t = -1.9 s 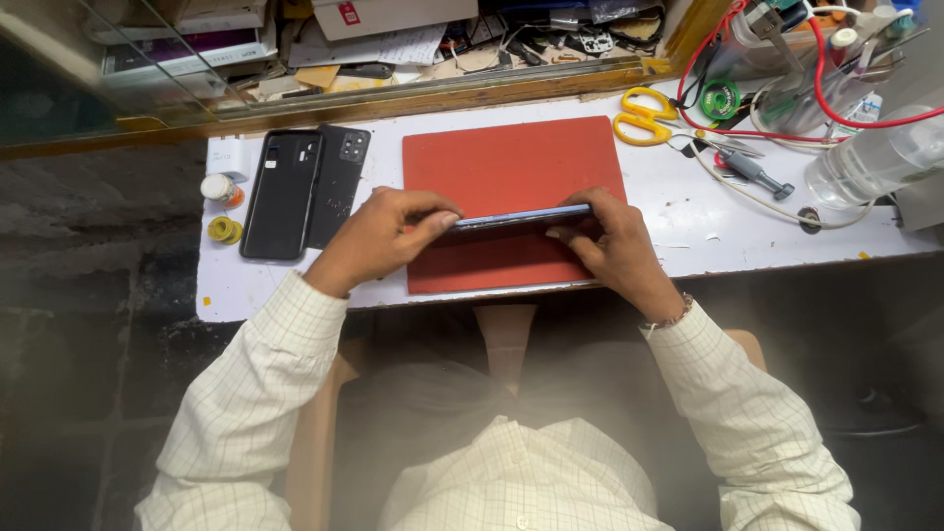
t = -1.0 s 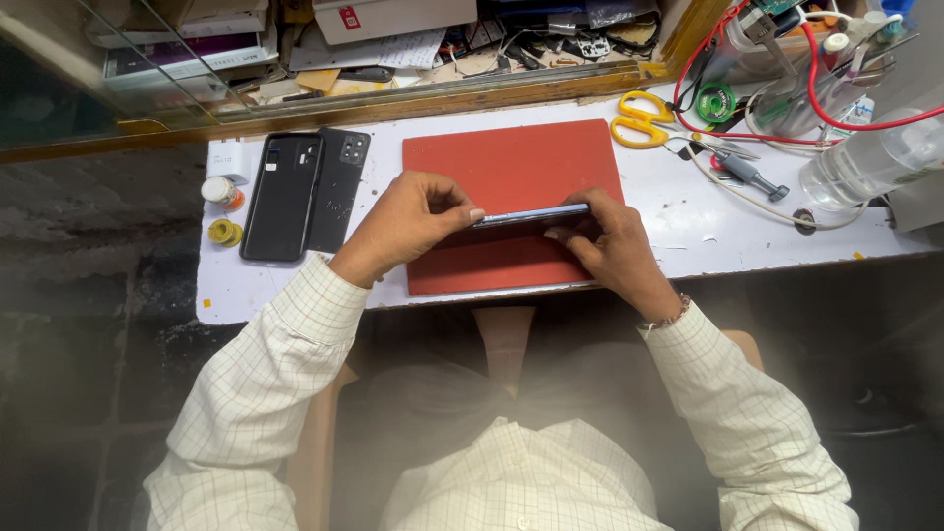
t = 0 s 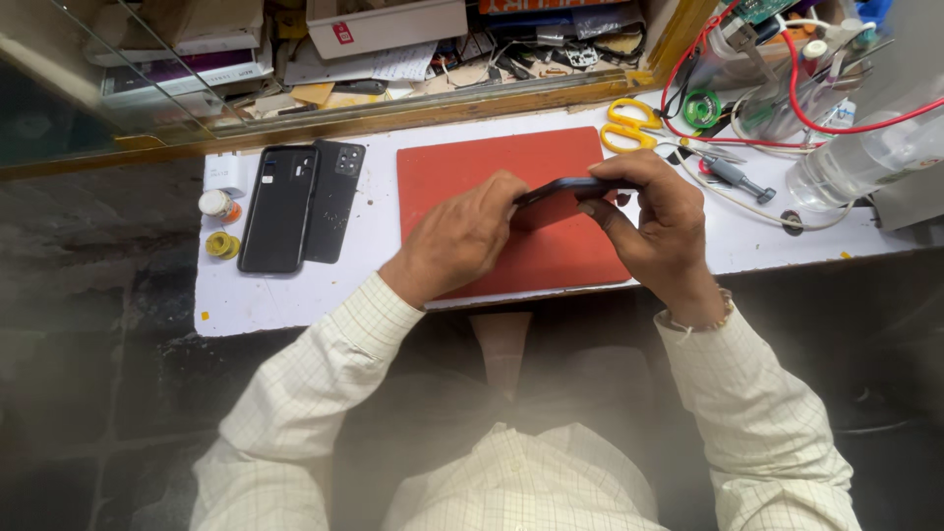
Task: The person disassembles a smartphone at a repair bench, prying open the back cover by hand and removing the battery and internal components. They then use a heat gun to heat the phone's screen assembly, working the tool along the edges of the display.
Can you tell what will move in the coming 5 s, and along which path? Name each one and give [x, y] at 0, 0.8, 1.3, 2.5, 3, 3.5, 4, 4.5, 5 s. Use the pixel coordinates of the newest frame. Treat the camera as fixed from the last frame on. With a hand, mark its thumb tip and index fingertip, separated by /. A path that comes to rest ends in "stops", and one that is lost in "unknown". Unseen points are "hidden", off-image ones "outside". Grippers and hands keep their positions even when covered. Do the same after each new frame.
smartphone body: [555, 199] [551, 198] [541, 198] [529, 200] [526, 207] [522, 215] [513, 240] [503, 243] [503, 250]
left hand: [508, 211]/[519, 191] [513, 203]/[517, 182] [504, 196]/[508, 182] [494, 193]/[497, 179] [478, 202]/[494, 184] [488, 200]/[505, 179] [482, 236]/[489, 220] [451, 245]/[461, 228] [455, 253]/[459, 249]
right hand: [586, 209]/[598, 173] [569, 199]/[583, 169] [555, 197]/[567, 168] [545, 198]/[559, 171] [542, 210]/[547, 171] [530, 243]/[525, 207] [551, 253]/[551, 227] [538, 257]/[548, 223] [538, 260]/[546, 237]

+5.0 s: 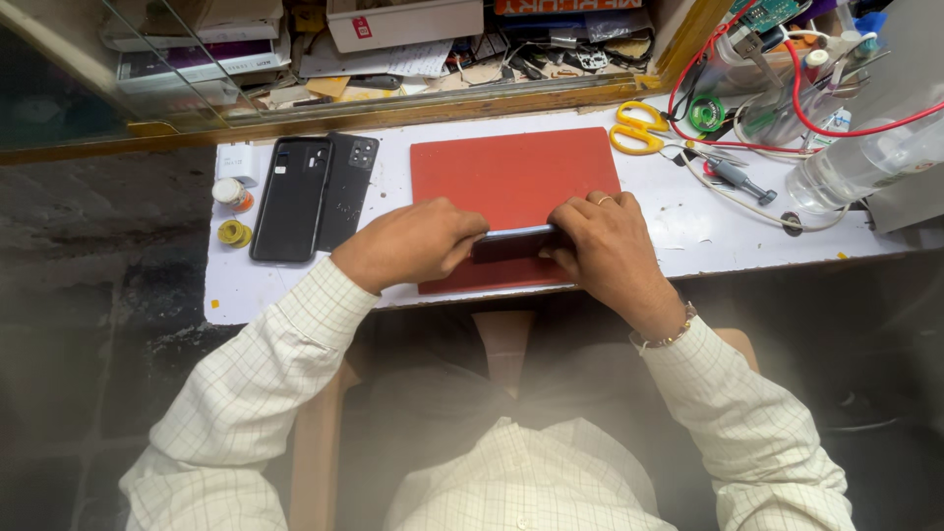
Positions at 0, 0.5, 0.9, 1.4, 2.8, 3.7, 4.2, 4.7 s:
smartphone body: [516, 242] [521, 241] [534, 237] [559, 235] [585, 228] [591, 222] [560, 146] [560, 153]
left hand: [471, 243]/[474, 239] [482, 237]/[478, 242] [499, 230]/[501, 230] [514, 228]/[506, 235] [556, 221]/[550, 224] [573, 213]/[567, 200] [542, 164]/[541, 140] [559, 184]/[549, 153]
right hand: [549, 253]/[558, 230] [548, 256]/[556, 228] [556, 254]/[562, 212] [572, 245]/[588, 217] [571, 248]/[618, 155] [558, 245]/[620, 188] [510, 237]/[576, 166] [521, 217]/[564, 150]

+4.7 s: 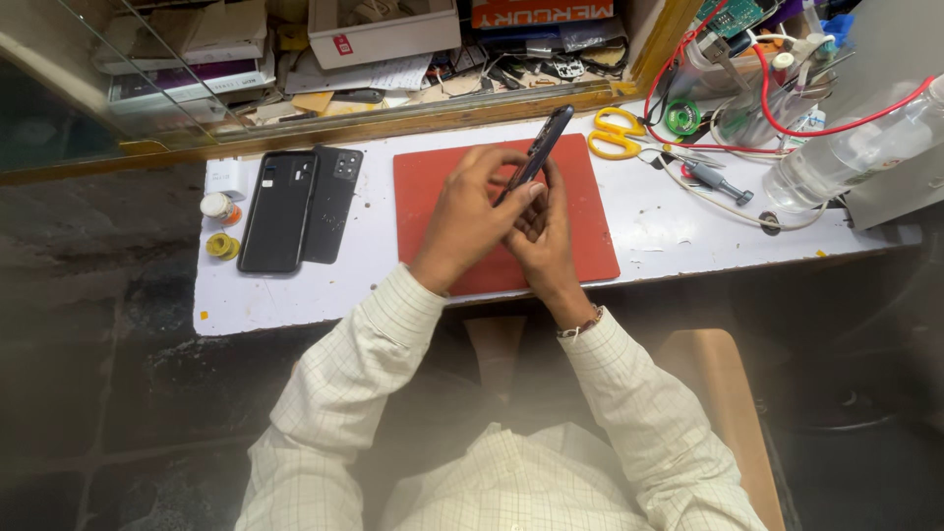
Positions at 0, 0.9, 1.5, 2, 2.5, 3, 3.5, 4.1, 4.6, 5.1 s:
smartphone body: [537, 159] [533, 180] [534, 169] [524, 173] [521, 228] [520, 232] [508, 227] stops
black plastic phone frame: hidden [524, 165] [529, 164] [524, 168] [521, 228] [520, 232] [507, 226] stops
small black motherboard cover: hidden [546, 130] [545, 134] [528, 140] [480, 203] [477, 222] [469, 219] [470, 223] stops
left hand: [535, 189]/[525, 160] [530, 189]/[499, 144] [544, 204]/[494, 154] [551, 200]/[485, 155] [507, 273]/[497, 247] [548, 306]/[526, 269] [463, 275]/[442, 206] [471, 273]/[454, 201] [471, 271]/[453, 198] [467, 270]/[461, 219]
right hand: [502, 223]/[543, 156] [516, 239]/[531, 162] [527, 241]/[529, 166] [538, 215]/[521, 204] [546, 199]/[519, 204] [526, 201]/[508, 201] [532, 267]/[513, 199] stops

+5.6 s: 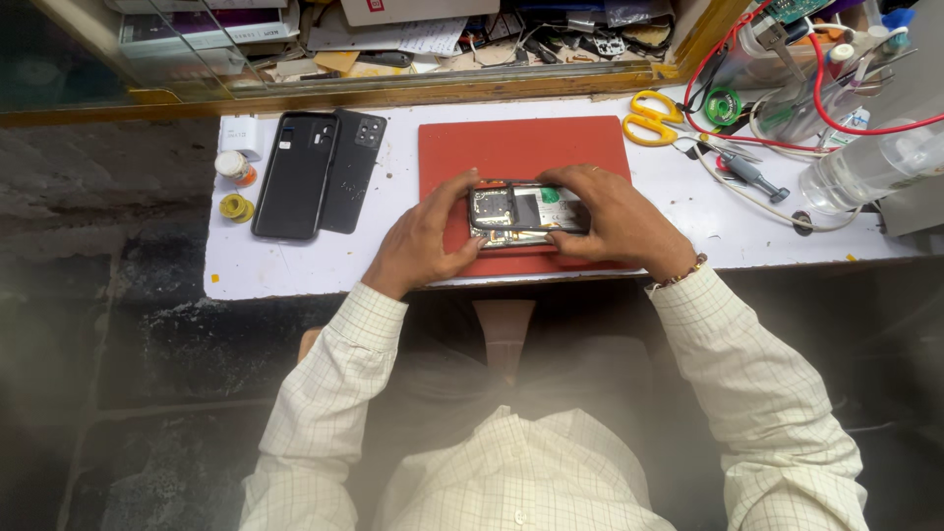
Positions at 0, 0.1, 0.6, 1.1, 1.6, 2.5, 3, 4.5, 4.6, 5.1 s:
black plastic phone frame: [534, 208] [534, 207] [533, 203] [534, 200] [534, 203] [532, 194] [532, 188] stops
small black motherboard cover: [497, 208] [497, 208] [497, 205] [497, 205] [497, 205] [497, 205] [492, 208] [495, 205] [494, 205] [472, 214]
left hand: [479, 243]/[472, 174] [475, 244]/[465, 172] [478, 239]/[472, 201] [498, 243]/[484, 238] [502, 244]/[486, 239] [491, 249]/[468, 192] [499, 254]/[483, 187] [496, 245]/[477, 182] [495, 247]/[478, 182] [470, 244]/[458, 175]
right hand: [554, 239]/[543, 179] [555, 240]/[545, 176] [555, 234]/[544, 173] [555, 235]/[544, 167] [556, 236]/[544, 168] [553, 230]/[544, 151] [550, 228]/[548, 145] [551, 227]/[549, 141] stops

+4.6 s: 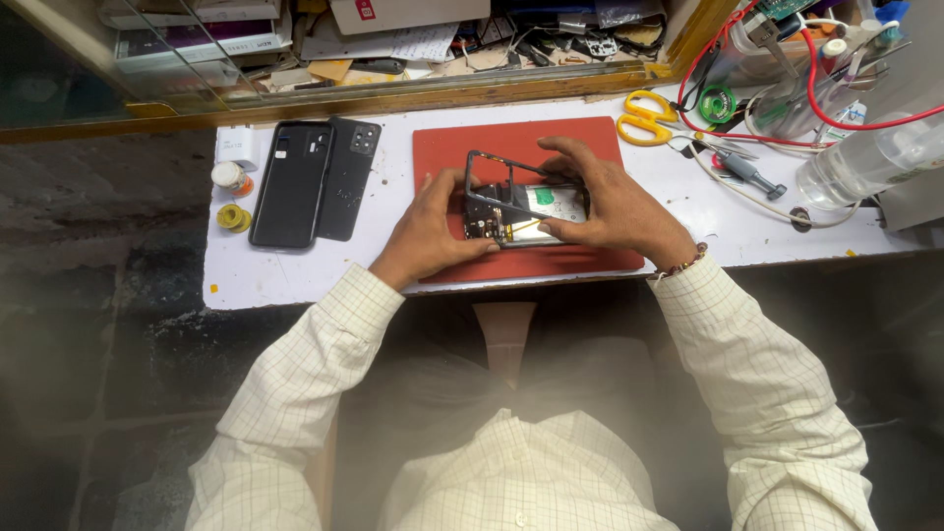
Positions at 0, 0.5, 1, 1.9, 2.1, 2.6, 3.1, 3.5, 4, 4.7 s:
small black motherboard cover: [490, 209] [467, 218] [432, 222] [422, 225] [397, 230] [345, 206] [291, 180] stops
left hand: [492, 250]/[473, 186] [467, 249]/[453, 181] [452, 255]/[441, 193] [445, 253]/[426, 195] [419, 260]/[399, 202] [255, 176]/[293, 137] [386, 219]/[380, 192] [494, 247]/[492, 235] stops

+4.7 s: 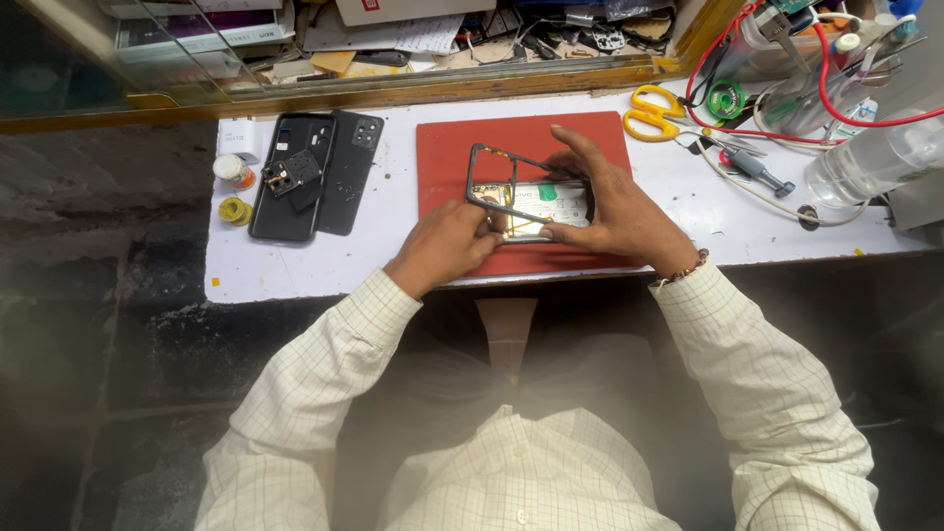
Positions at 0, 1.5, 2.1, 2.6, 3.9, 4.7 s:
black plastic phone frame: [531, 186] [532, 185] [529, 183] [530, 183] [459, 163] [298, 158]
left hand: [497, 238]/[493, 230] [502, 236]/[494, 220] [494, 235]/[486, 241] [492, 240]/[488, 246] [507, 256]/[405, 170] [334, 211]/[250, 172]
right hand: [547, 236]/[557, 128] [548, 235]/[560, 127] [547, 233]/[560, 122] [547, 233]/[562, 123] [497, 173]/[457, 140] [523, 229]/[487, 179]

